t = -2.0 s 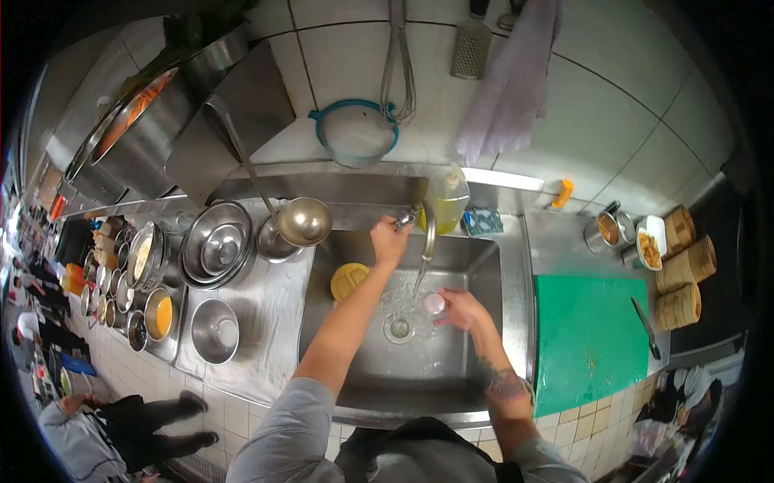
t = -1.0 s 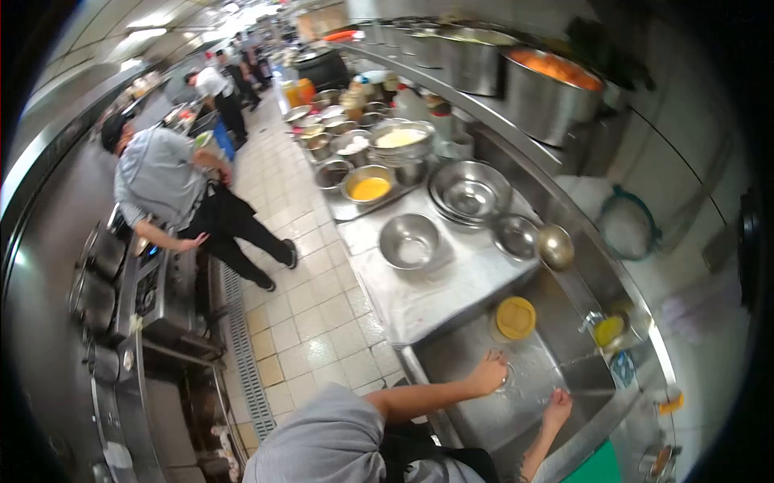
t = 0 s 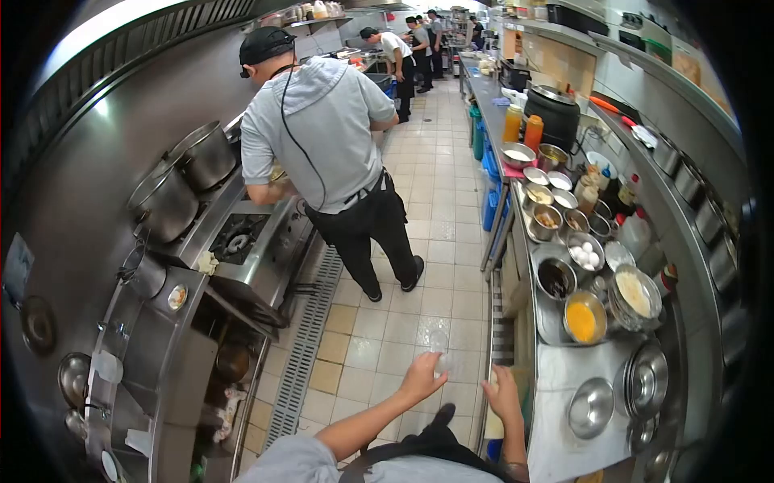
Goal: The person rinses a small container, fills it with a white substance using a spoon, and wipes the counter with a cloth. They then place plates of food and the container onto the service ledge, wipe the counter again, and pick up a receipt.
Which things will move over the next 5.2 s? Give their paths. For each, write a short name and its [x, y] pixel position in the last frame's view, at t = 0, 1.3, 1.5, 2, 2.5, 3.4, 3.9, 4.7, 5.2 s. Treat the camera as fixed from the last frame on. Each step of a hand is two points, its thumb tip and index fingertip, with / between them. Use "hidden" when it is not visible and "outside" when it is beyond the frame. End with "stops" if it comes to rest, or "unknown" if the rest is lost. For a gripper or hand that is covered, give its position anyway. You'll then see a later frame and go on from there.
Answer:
small clear plastic cup: [439, 366] [447, 230] [445, 238] [467, 177] [468, 159] [429, 119] [394, 110] [439, 74] [451, 61]
left hand: [447, 373]/[440, 357] [454, 232]/[446, 225] [453, 241]/[444, 234] [477, 177]/[470, 176] [471, 163]/[465, 156] [433, 120]/[427, 118] [400, 110]/[395, 111] [442, 74]/[440, 74] [452, 61]/[452, 59]
right hand: [484, 393]/[494, 368] [482, 345]/[486, 355] [479, 347]/[482, 355] [467, 216]/[472, 221] [477, 168]/[480, 173] [463, 118]/[465, 121] [493, 93]/[497, 92] [473, 76]/[479, 76] [457, 56]/[460, 57]

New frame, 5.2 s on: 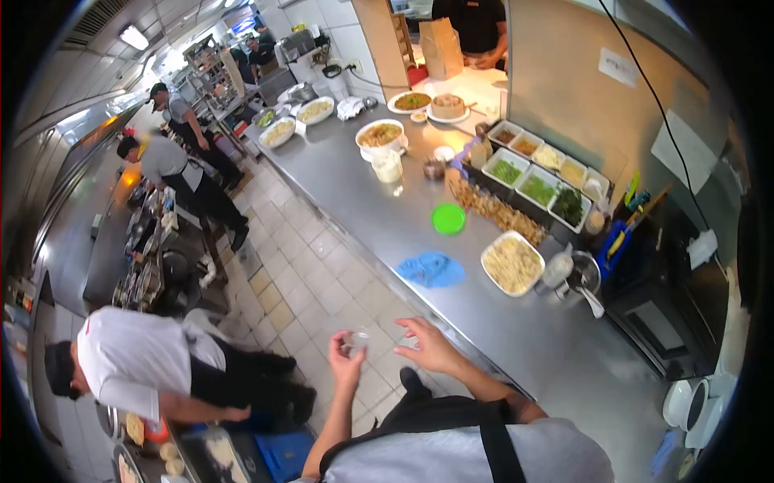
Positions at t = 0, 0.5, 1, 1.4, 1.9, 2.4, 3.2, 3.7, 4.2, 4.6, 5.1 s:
small clear plastic cup: [356, 343] [396, 228] [421, 206] [420, 205] [420, 205] [420, 205] [420, 205] [420, 205] [420, 205] [420, 205] hidden
plastic jar of white paste: [387, 167] [387, 167] [387, 167] [387, 166] [389, 165] [384, 155] [393, 171] [373, 164] [375, 165] [376, 168] [395, 180]
white measuring spoon: hidden hidden [386, 163] [385, 162] [385, 162] [382, 155] [407, 180] [417, 192] [411, 189] [409, 186] [401, 172]
left hand: [365, 348]/[348, 334] [393, 233]/[391, 217] [375, 180]/[366, 158] [386, 173]/[379, 151] [389, 171]/[379, 149] [383, 164]/[376, 138] [388, 179]/[386, 150] [375, 170]/[367, 148] [376, 172]/[369, 148] [376, 174]/[370, 150] [387, 188]/[390, 154]
right hand: [396, 351]/[399, 323] [386, 224]/[399, 206] [406, 199]/[426, 196] [401, 183]/[422, 178] [390, 164]/[393, 162] [386, 156]/[389, 157] [413, 187]/[409, 191] [419, 198]/[423, 200] [408, 196]/[410, 192] [405, 193]/[408, 191] [403, 179]/[406, 177]

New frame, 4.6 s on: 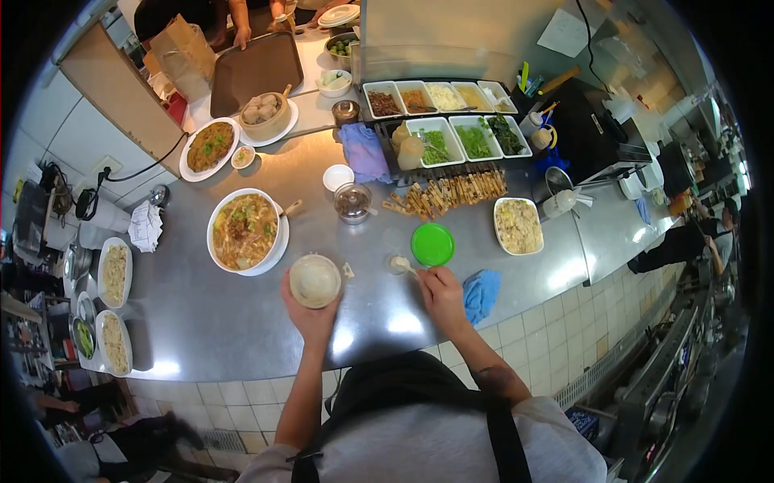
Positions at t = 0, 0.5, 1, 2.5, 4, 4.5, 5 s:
plastic jar of white paste: [314, 281] [384, 278] [396, 280] [375, 279] [529, 175] [446, 174] [448, 287]
white measuring spoon: [408, 267] [404, 267] [413, 286] [403, 268] hidden hidden hidden
green round lid: [432, 244] [432, 244] [432, 244] [432, 244] [432, 244] [434, 244] [465, 237]
blue cleaning cloth: [481, 295] [481, 295] [481, 295] [481, 295] [468, 300] [473, 308] [473, 308]
left hand: [340, 292]/[289, 272] [394, 296]/[364, 260] [409, 299]/[391, 272] [392, 300]/[354, 263] [546, 192]/[533, 162] [476, 203]/[441, 144] [461, 306]/[432, 269]
right hand: [421, 280]/[422, 275] [428, 275]/[429, 269] [429, 292]/[430, 288] [428, 274]/[425, 278] [489, 294]/[487, 286] [439, 271]/[451, 236] [461, 252]/[482, 218]

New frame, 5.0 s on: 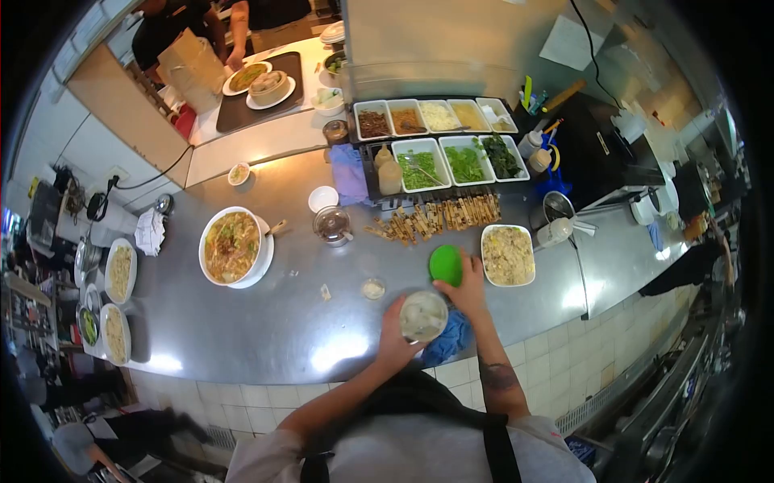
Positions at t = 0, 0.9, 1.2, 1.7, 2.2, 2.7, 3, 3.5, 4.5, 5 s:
small clear plastic cup: [374, 289] [370, 292] [370, 294] [371, 293] [372, 292] [376, 290] [376, 288] [377, 289] [299, 224] [228, 156]
left hand: [431, 339]/[402, 299] [380, 300]/[348, 277] [379, 299]/[349, 276] [381, 301]/[355, 277] [381, 301]/[357, 277] [379, 301]/[363, 275] [377, 300]/[362, 276] [378, 300]/[364, 276] [285, 300]/[247, 271] [151, 354]/[140, 362]
right hand: [438, 282]/[464, 247] [382, 284]/[371, 275] [378, 292]/[362, 287] [383, 293]/[373, 280] [382, 292]/[373, 278] [383, 289]/[377, 280] [384, 290]/[383, 282] [374, 279]/[378, 281] [308, 208]/[310, 213] [231, 152]/[233, 152]

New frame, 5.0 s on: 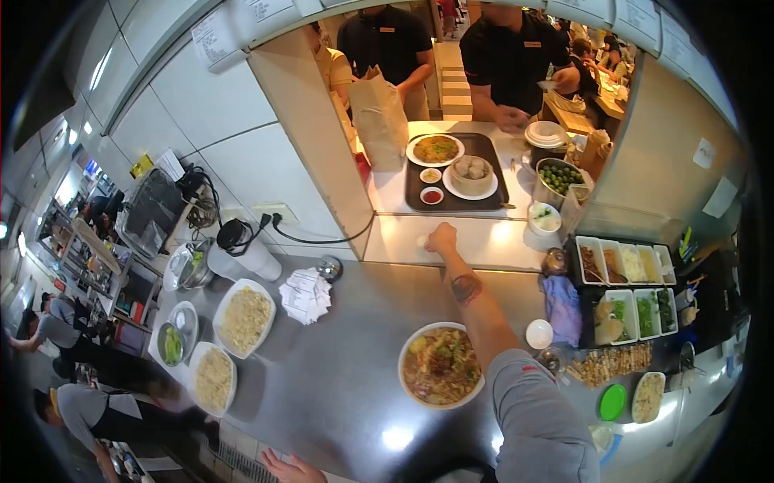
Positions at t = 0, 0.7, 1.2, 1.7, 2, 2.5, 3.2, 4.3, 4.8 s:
plastic jar of white paste: [600, 438] [600, 438] [600, 438] [600, 438] [600, 438] [600, 438] [585, 458] [611, 467] [675, 360]
green round lid: [612, 402] [612, 402] [612, 402] [612, 402] [612, 402] [620, 406] [602, 453] [628, 471] [683, 351]
white soup bowl on plate: [441, 366] [444, 366] [453, 327] [460, 254] [466, 249] stops
left hand: [294, 450]/[268, 449] [411, 400]/[418, 392] [430, 358]/[426, 356] [442, 283]/[446, 278] [443, 283]/[447, 281] [548, 475]/[561, 452] [560, 471]/[568, 451] outside/[623, 471] [610, 387]/[598, 379]
right hand: [430, 240]/[433, 241] [639, 391]/[634, 379] [620, 479]/[622, 474] [594, 477]/[613, 463] [624, 432]/[624, 432] [630, 413]/[633, 413] [587, 474]/[609, 449] [643, 475]/[615, 469] [670, 368]/[693, 338]

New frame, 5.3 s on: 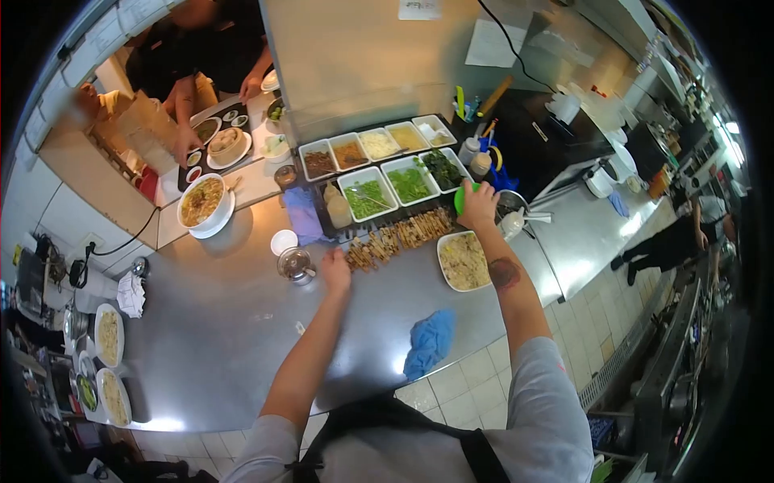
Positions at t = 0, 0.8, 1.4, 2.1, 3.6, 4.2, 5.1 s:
blue cleaning cloth: [429, 343] [429, 343] [429, 343] [429, 343] [324, 330] [255, 354] [367, 310]
left hand: [337, 248]/[340, 250] [365, 274]/[345, 242] [368, 272]/[349, 241] [372, 388]/[363, 369] [216, 415]/[213, 408] [224, 410]/[221, 402] [238, 386]/[235, 377]
right hand: [465, 217]/[468, 181] [384, 274]/[388, 269] [400, 258]/[402, 253] [455, 301]/[462, 297] [311, 342]/[313, 321] [255, 359]/[241, 355] [367, 321]/[367, 306]

